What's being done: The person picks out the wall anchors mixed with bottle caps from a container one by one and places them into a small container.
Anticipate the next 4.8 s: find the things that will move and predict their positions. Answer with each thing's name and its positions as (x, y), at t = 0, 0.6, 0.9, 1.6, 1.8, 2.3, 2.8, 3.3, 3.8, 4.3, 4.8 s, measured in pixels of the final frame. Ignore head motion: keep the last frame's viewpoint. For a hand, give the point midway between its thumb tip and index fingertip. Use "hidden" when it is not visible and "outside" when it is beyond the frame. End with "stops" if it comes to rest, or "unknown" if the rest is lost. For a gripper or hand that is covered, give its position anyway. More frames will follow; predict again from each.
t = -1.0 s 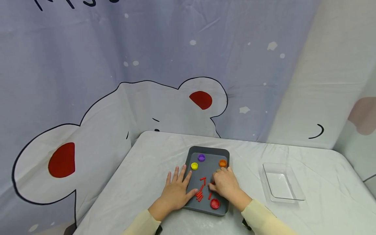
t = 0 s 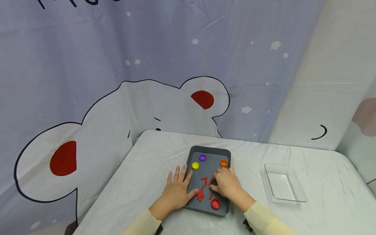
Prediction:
red wall anchor: (210, 183) (211, 182) (211, 181) (214, 174) (221, 172) (241, 171) (262, 171) (280, 171) (286, 170) (268, 183) (268, 183)
right hand: (210, 183) (208, 183) (208, 182) (213, 175) (219, 173) (239, 171) (259, 172) (278, 172) (283, 170) (275, 170) (254, 173)

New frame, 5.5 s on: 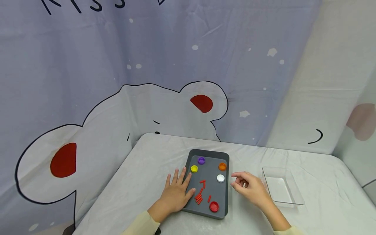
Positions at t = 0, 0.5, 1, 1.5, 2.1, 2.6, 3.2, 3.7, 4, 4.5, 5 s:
red wall anchor: (209, 199) (209, 199) (209, 199) (209, 199) hidden hidden (210, 198) (210, 194) (211, 193) (214, 186) (224, 178)
right hand: (228, 179) (217, 183) (212, 188) (207, 195) (208, 197) (207, 197) (207, 194) (208, 195) (209, 194) (212, 187) (220, 180)

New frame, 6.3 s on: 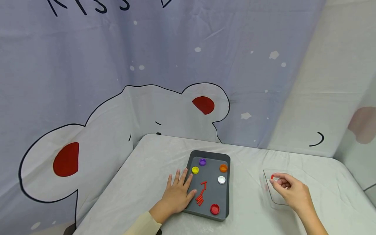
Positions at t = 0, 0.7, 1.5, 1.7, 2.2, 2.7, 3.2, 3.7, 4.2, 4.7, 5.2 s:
red wall anchor: (272, 177) (279, 184) (277, 187) stops
right hand: (267, 178) (277, 179) (255, 174) (248, 174) (231, 176) (219, 179) (209, 181) (204, 184) stops

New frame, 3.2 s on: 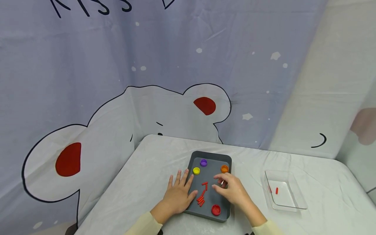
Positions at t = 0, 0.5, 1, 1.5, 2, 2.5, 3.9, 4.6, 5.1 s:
red wall anchor: (207, 187) (207, 187) (207, 187) (207, 187) (207, 186) (207, 186) (207, 186) (210, 181) (218, 179)
right hand: (211, 182) (205, 185) (205, 184) (204, 185) (205, 186) (205, 185) (205, 187) (208, 182) (216, 180)

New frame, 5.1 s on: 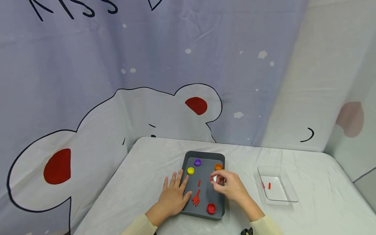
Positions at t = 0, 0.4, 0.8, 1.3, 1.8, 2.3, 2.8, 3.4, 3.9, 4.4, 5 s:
red wall anchor: (211, 178) (223, 177) (240, 174) (266, 176) (281, 180) (284, 181) (276, 194) stops
right hand: (210, 179) (221, 178) (238, 175) (263, 177) (278, 181) (281, 182) (280, 181) (256, 179) (233, 177) (213, 178) (201, 178)

